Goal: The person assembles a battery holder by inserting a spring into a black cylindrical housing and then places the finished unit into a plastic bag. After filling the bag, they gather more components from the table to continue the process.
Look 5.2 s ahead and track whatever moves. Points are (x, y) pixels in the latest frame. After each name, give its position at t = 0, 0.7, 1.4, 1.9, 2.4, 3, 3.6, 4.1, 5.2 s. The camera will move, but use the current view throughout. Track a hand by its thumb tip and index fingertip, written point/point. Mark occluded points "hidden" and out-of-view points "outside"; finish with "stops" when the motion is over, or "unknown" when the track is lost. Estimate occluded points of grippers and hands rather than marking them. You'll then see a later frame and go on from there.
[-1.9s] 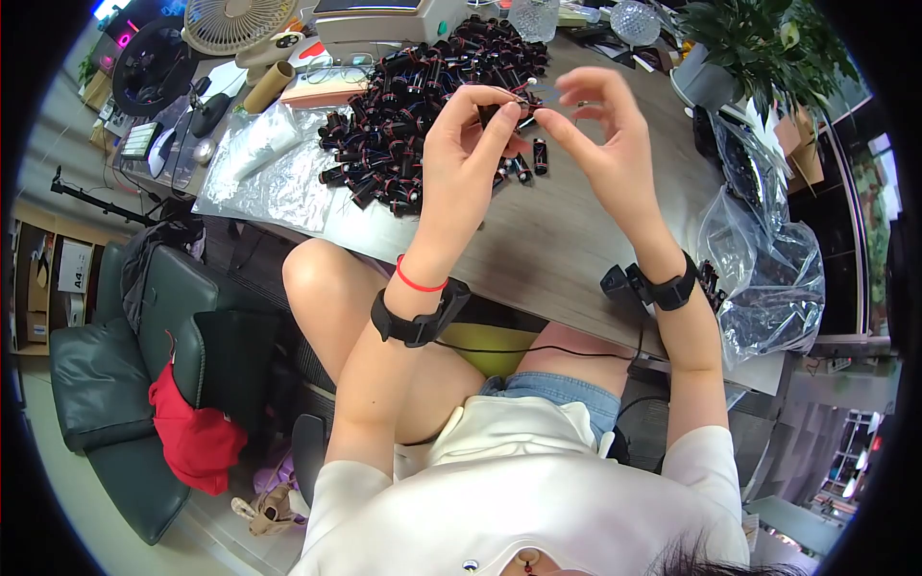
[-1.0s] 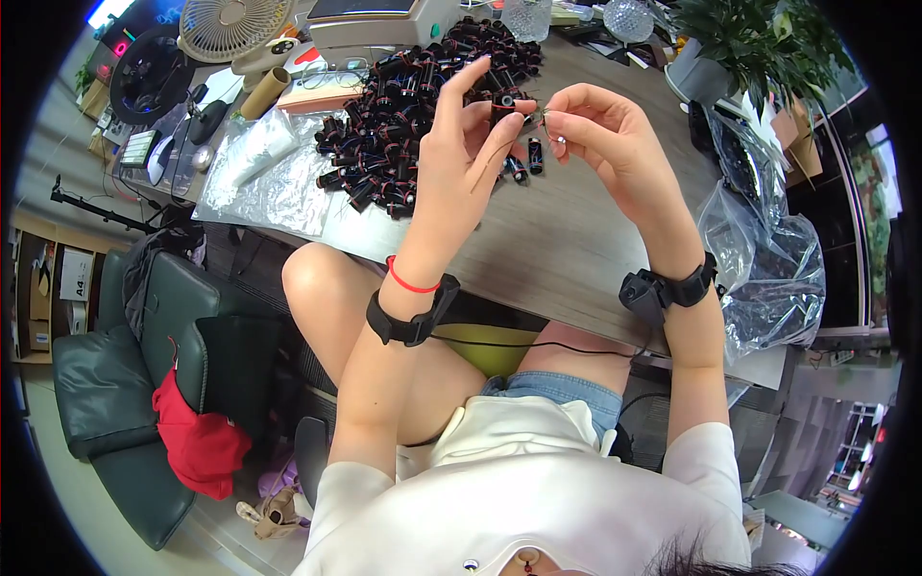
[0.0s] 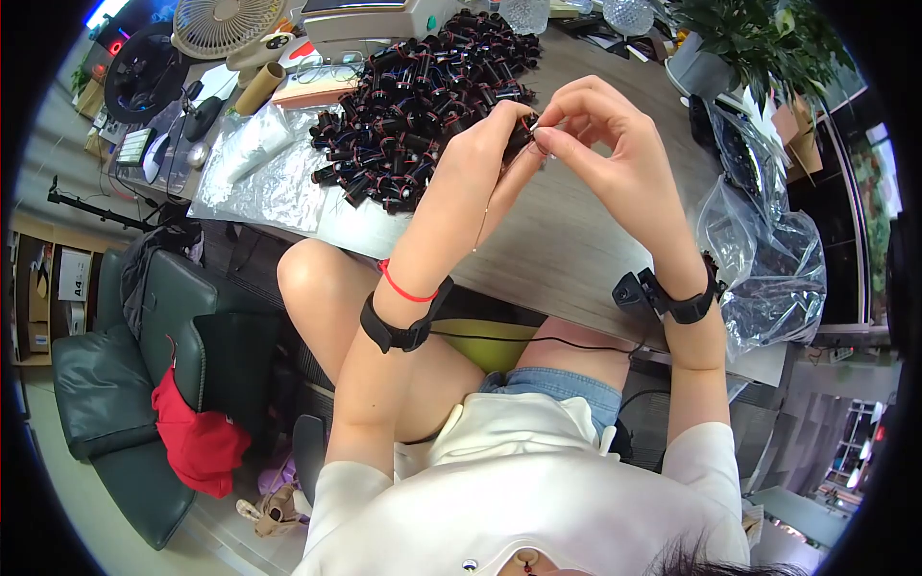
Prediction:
black cylindrical battery holder with wires: (520, 132) (526, 129) (525, 131) (532, 137) (526, 130) (518, 116) stops
left hand: (540, 147)/(527, 123) (532, 149)/(528, 114) (541, 143)/(534, 118) (548, 150)/(543, 136) (537, 144)/(538, 119) (528, 130)/(520, 83) (522, 126)/(511, 90) (526, 125)/(512, 89) (519, 128)/(526, 93)
right hand: (545, 136)/(547, 131) (549, 134)/(552, 127) (547, 132)/(546, 124) (560, 139)/(558, 133) (554, 132)/(550, 116) (570, 117)/(562, 104) (569, 107)/(564, 88) (564, 115)/(547, 97) unknown

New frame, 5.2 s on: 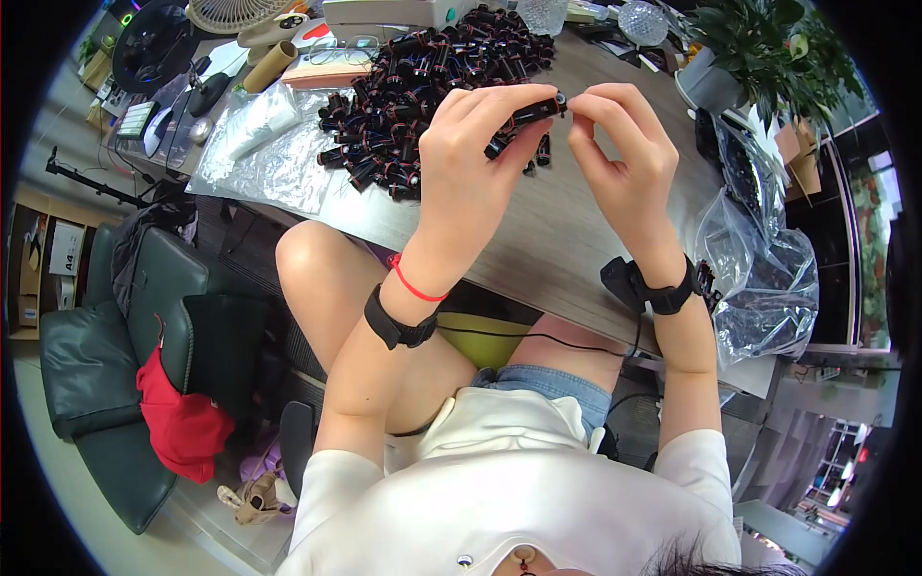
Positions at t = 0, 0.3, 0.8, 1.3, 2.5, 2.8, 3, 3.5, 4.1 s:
black cylindrical battery holder with wires: (537, 111) (532, 110) (534, 105) (538, 107) (508, 75) (533, 96) (547, 93) (551, 96) (553, 103)
left hand: (540, 123)/(551, 90) (535, 124)/(546, 92) (536, 119)/(536, 97) (527, 119)/(526, 106) (477, 76)/(501, 61) (512, 95)/(526, 77) (534, 109)/(537, 87) (530, 115)/(541, 97) (533, 120)/(546, 103)

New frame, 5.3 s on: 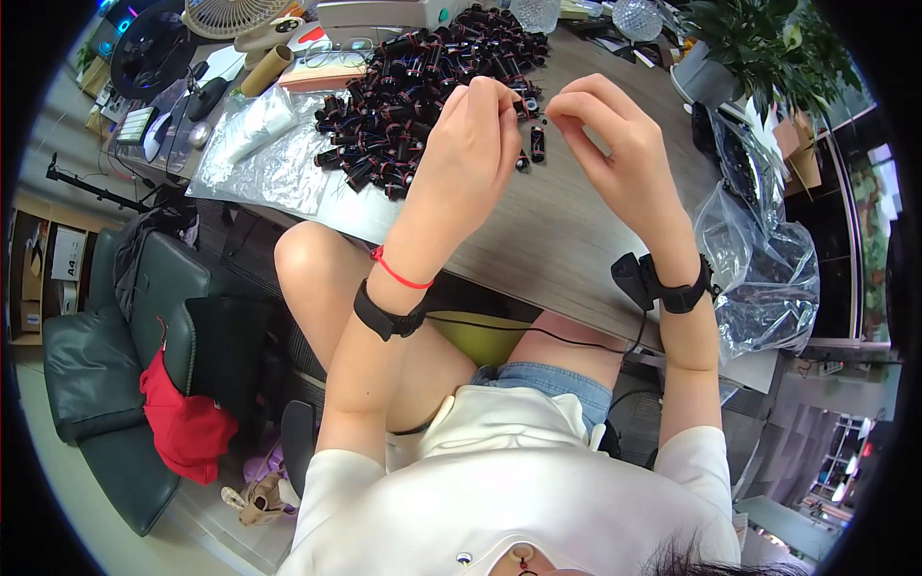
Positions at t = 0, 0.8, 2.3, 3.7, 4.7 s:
left hand: (511, 117)/(506, 105) (508, 106)/(497, 99) (527, 127)/(522, 112) (522, 116)/(518, 108) (523, 120)/(519, 113)
right hand: (564, 123)/(556, 111) (529, 130)/(527, 110) (570, 95)/(562, 84) (577, 103)/(554, 102) (551, 125)/(541, 94)

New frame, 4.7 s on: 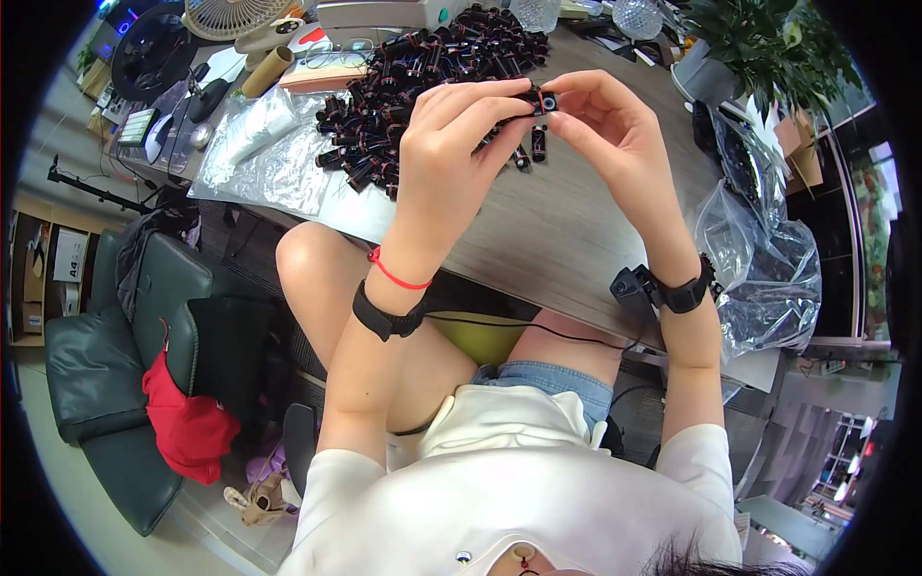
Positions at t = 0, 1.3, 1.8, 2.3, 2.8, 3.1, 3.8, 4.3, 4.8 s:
black cylindrical battery holder with wires: (533, 102) (515, 128) (511, 127) (514, 134) (513, 137) (526, 139) (523, 137) (537, 128) (528, 125)
left hand: (523, 120)/(518, 113) (500, 104)/(492, 97) (538, 131)/(501, 91) (542, 146)/(514, 102) (537, 141)/(523, 124) (541, 143)/(533, 124) (540, 136)/(536, 111) (538, 134)/(541, 102) (542, 132)/(530, 98)
right hand: (551, 124)/(541, 94) (543, 133)/(536, 122) (550, 123)/(544, 118) (558, 129)/(556, 126) (549, 126)/(530, 114) (553, 128)/(534, 109) (553, 124)/(533, 105) (564, 117)/(545, 99) (556, 113)/(540, 98)

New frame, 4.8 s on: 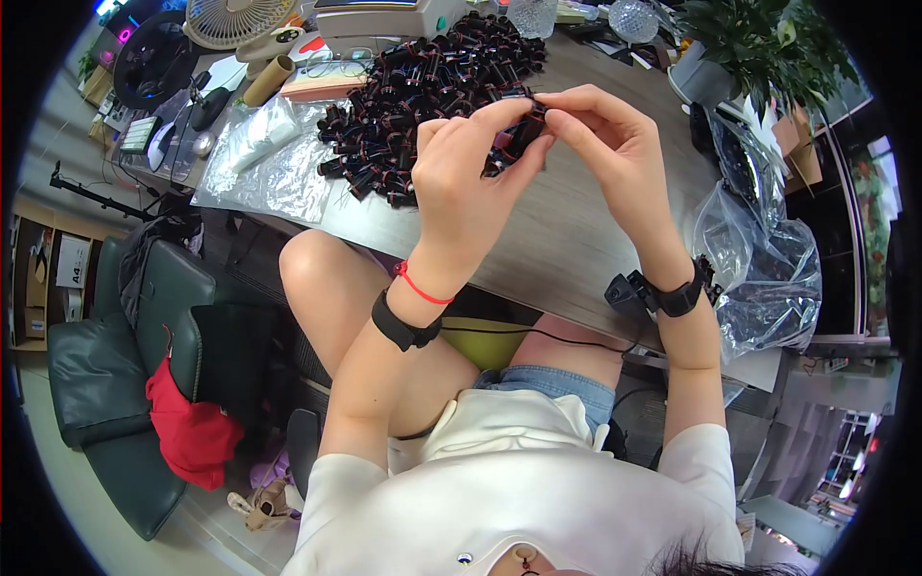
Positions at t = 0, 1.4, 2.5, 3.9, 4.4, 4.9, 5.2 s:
black cylindrical battery holder with wires: (524, 132) (539, 109) (416, 45) hidden hidden hidden hidden
clear plastic bag of components: (758, 274) (758, 274) (769, 277) (769, 286) stops
left hand: (538, 139)/(525, 107) (541, 135)/(545, 105) (444, 79)/(437, 44) (519, 146)/(531, 122) (519, 143)/(528, 123) (542, 159)/(545, 137) (593, 148)/(589, 108)
right hand: (552, 121)/(535, 106) (554, 115)/(543, 104) (721, 273)/(722, 268) (734, 250)/(764, 250) (758, 245)/(785, 236) (737, 260)/(759, 249) (736, 263)/(755, 251)

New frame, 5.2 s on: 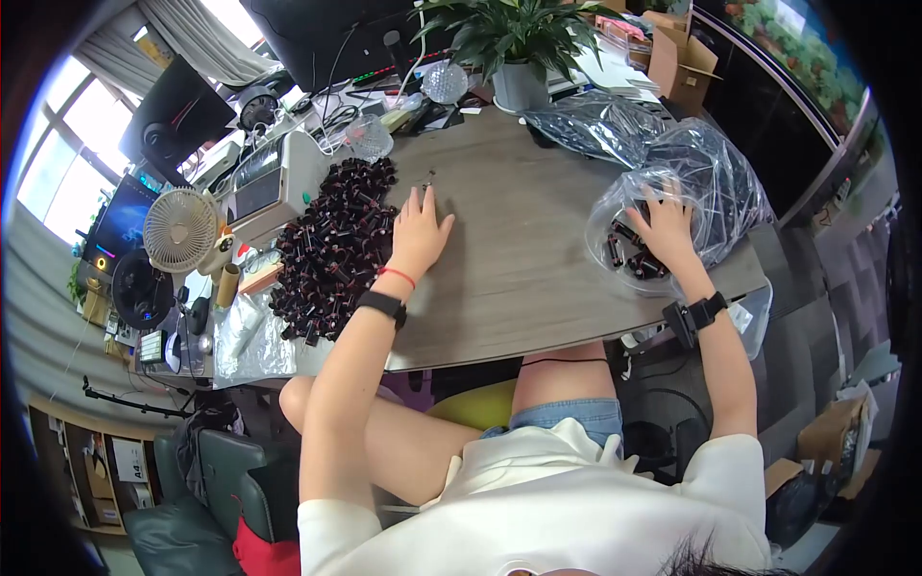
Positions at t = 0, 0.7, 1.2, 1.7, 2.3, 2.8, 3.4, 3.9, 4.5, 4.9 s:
handful of black cylindrical components: hidden hidden hidden (668, 255) (626, 229) (556, 243) (491, 272) (504, 270) (507, 261) (490, 263)
left hand: (448, 219)/(429, 191) (508, 200)/(484, 171) (632, 277)/(653, 254) (668, 299)/(652, 220) (654, 280)/(625, 205) (587, 275)/(543, 217) (533, 292)/(474, 244) (555, 302)/(543, 251) (549, 284)/(545, 258) (519, 286)/(511, 238)
right hand: (631, 212)/(645, 186) (622, 224)/(628, 210) (654, 168)/(675, 149) (679, 201)/(705, 188) (620, 226)/(625, 211) (554, 249)/(555, 231) (492, 280)/(484, 257) (581, 206)/(596, 189) (557, 248)/(562, 238) (521, 263)/(520, 248)

